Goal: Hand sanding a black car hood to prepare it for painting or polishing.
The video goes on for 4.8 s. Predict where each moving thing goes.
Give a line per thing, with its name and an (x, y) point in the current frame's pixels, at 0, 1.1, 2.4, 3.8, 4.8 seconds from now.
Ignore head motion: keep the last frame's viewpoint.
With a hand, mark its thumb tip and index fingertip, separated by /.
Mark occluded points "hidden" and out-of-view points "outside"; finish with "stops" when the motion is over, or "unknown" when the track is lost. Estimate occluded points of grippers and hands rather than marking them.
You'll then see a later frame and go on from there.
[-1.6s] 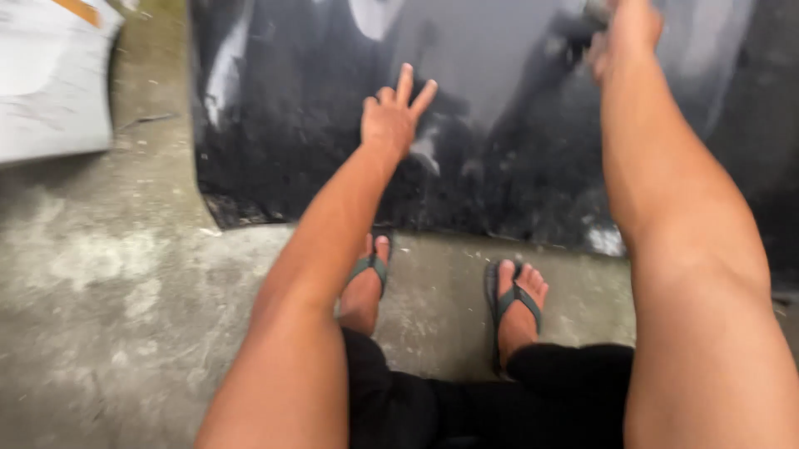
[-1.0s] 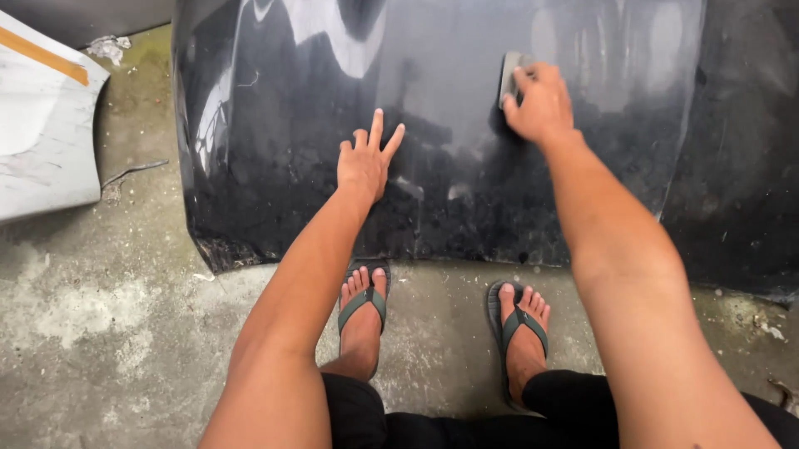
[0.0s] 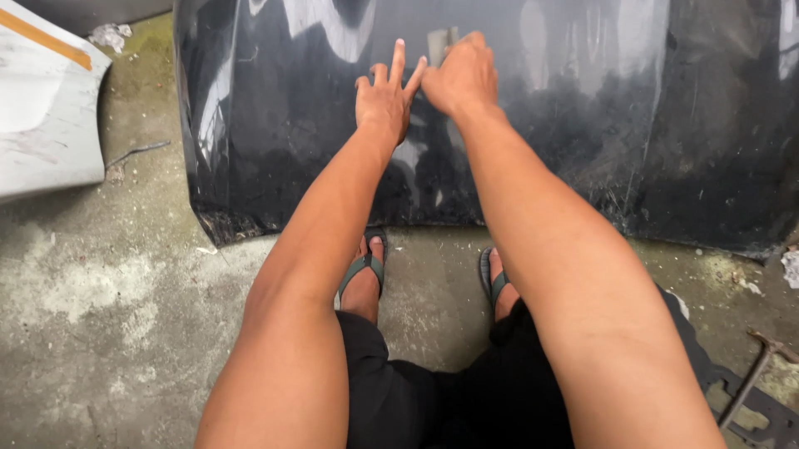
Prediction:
folded gray sandpaper: (441, 45) outside (446, 16) (558, 33) (503, 0)
left hand: (389, 115)/(421, 59) (378, 129)/(389, 86) (374, 107)/(382, 46) (374, 119)/(373, 79) (360, 137)/(338, 95)
right hand: (429, 64)/(454, 53) (460, 17)/(469, 7) (444, 50)/(454, 41) (537, 68)/(559, 43) (491, 40)/(506, 12)

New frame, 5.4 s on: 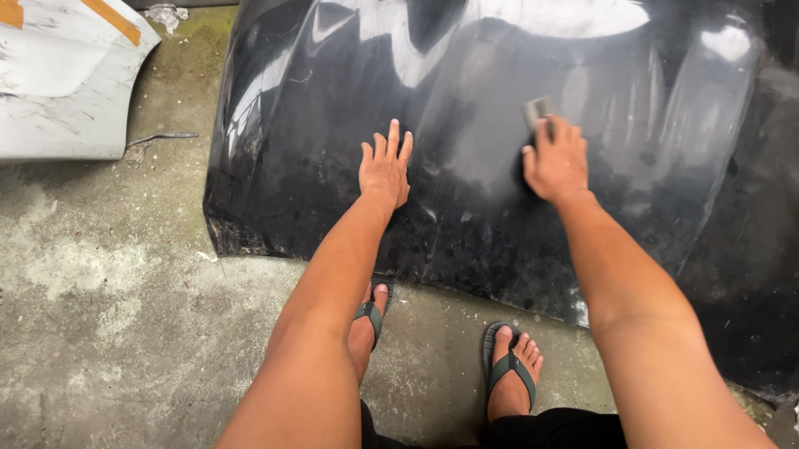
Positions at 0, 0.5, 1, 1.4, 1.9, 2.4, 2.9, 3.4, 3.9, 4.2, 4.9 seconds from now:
folded gray sandpaper: (538, 116) (549, 122) (647, 136) (475, 82) (549, 99) (712, 181) (719, 203) (752, 162) (765, 102) (771, 80) (760, 99)
left hand: (406, 185)/(406, 137) (406, 182)/(419, 149) (393, 182)/(399, 143) (406, 178)/(404, 133) (450, 179)/(455, 137) (480, 178)/(501, 136) (564, 202)/(590, 164) (540, 210)/(563, 174) (668, 164)/(708, 118) (729, 159)/(750, 114) (736, 156)/(753, 114)
right hand: (528, 149)/(541, 125) (540, 155)/(554, 132) (605, 147)/(645, 148) (460, 121)/(479, 92) (538, 140)/(555, 117) (674, 197)/(708, 196) (685, 216)/(711, 216) (731, 168)/(754, 167) (749, 121)/(772, 96) (759, 97)/(777, 76) (744, 127)/(760, 99)

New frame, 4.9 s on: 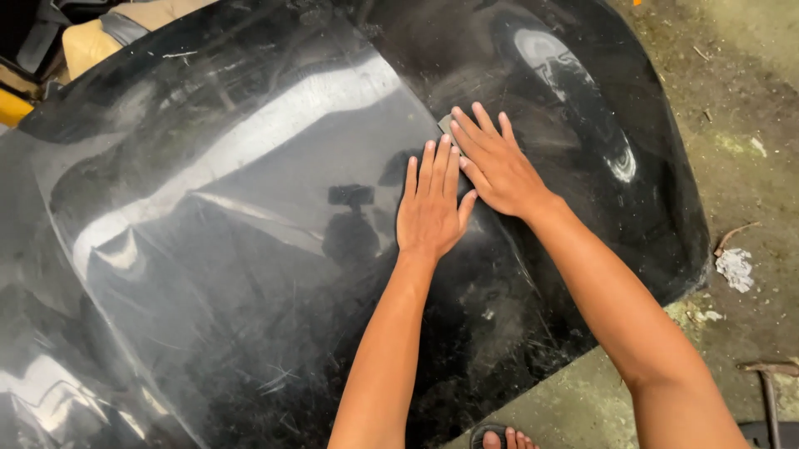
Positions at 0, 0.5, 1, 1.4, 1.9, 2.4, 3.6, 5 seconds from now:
folded gray sandpaper: (449, 127) (485, 83) (459, 88) (589, 137) (434, 74) (602, 155) (528, 118) (445, 114)
left hand: (478, 191)/(456, 148) (475, 190)/(457, 148) (474, 192)/(456, 149) (477, 192)/(458, 150) (472, 191)/(452, 149) (470, 188)/(447, 154) (463, 188)/(442, 164) (455, 187)/(438, 164)
right hand: (461, 161)/(450, 126) (489, 103)/(490, 75) (462, 107)/(466, 80) (579, 151)/(596, 136) (433, 97)/(441, 66) (570, 166)/(606, 153) (501, 142)/(533, 113) (454, 141)/(450, 109)

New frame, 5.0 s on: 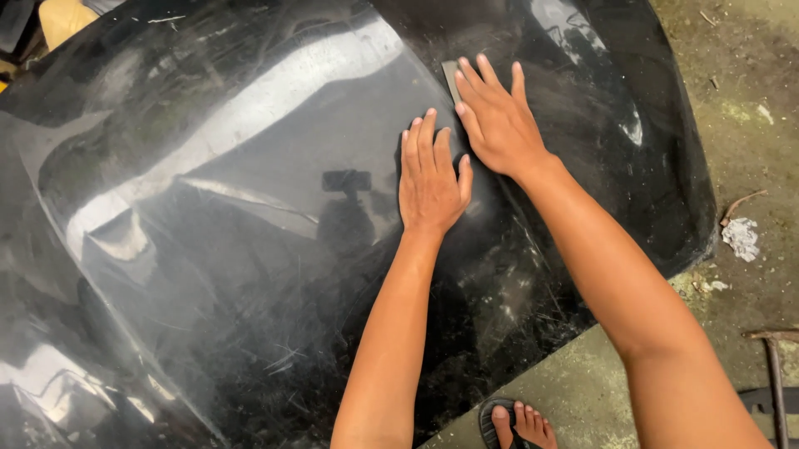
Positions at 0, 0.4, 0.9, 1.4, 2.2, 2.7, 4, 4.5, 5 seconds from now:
folded gray sandpaper: (452, 77) (426, 24) (445, 77) (434, 78) (432, 51) (419, 82) (431, 111) (535, 89) (495, 92)
left hand: (464, 154)/(446, 130) (467, 155)/(449, 131) (450, 155)/(442, 130) (445, 157)/(440, 131) (321, 184)/(292, 143) (250, 239)/(214, 220) (340, 291)/(333, 259) (365, 285)/(359, 246) (365, 282)/(359, 243)
right hand: (462, 105)/(457, 72) (431, 49)/(430, 20) (459, 107)/(449, 73) (453, 109)/(436, 75) (433, 81)/(436, 47) (432, 108)/(427, 76) (443, 138)/(436, 110) (535, 114)/(539, 87) (503, 120)/(501, 90)

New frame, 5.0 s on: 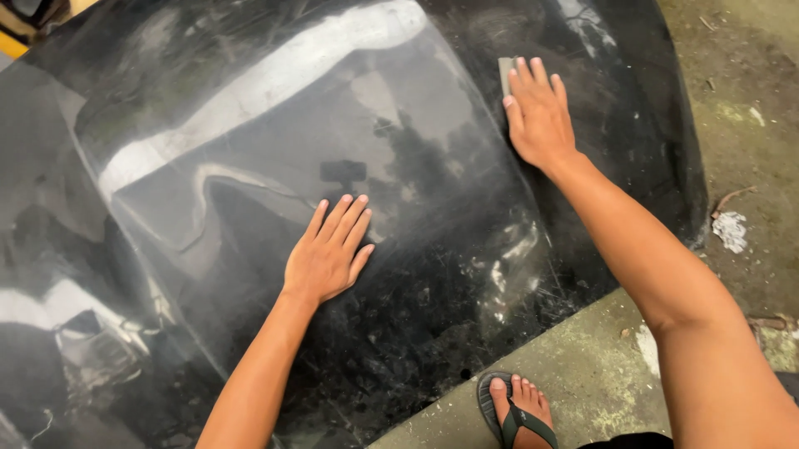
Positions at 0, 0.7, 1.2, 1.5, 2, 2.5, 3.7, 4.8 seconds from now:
folded gray sandpaper: (506, 72) (366, 156) stops
right hand: (512, 99)/(511, 71) (384, 182)/(367, 155) stops

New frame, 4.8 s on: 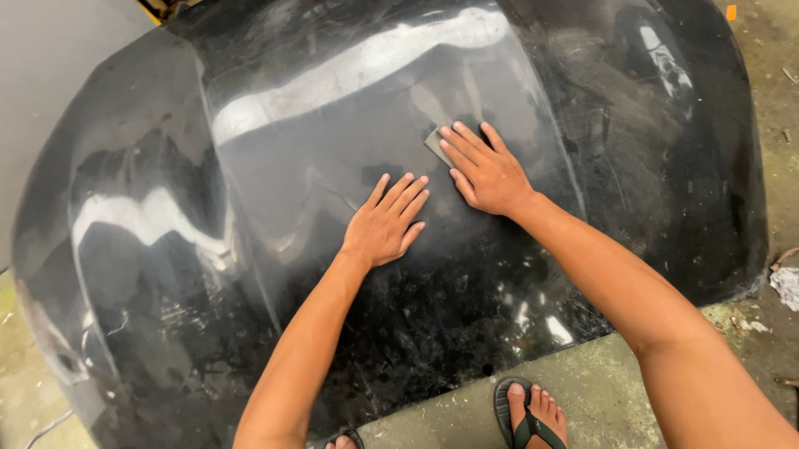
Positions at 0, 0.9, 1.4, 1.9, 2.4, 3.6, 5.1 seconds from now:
folded gray sandpaper: (437, 143) (380, 193) (396, 188) (393, 187) (395, 187) (394, 186) (350, 271)
left hand: (426, 224)/(428, 190) (250, 251)/(212, 264) (258, 256)/(207, 267) (265, 254)/(208, 262) (266, 253)/(247, 245) (269, 258)/(224, 247) (275, 266)/(240, 251)
right hand: (450, 170)/(439, 142) (389, 221)/(379, 186) (428, 207)/(403, 186) (426, 206)/(402, 186) (427, 208)/(401, 186) (429, 210)/(403, 186) (379, 286)/(350, 267)

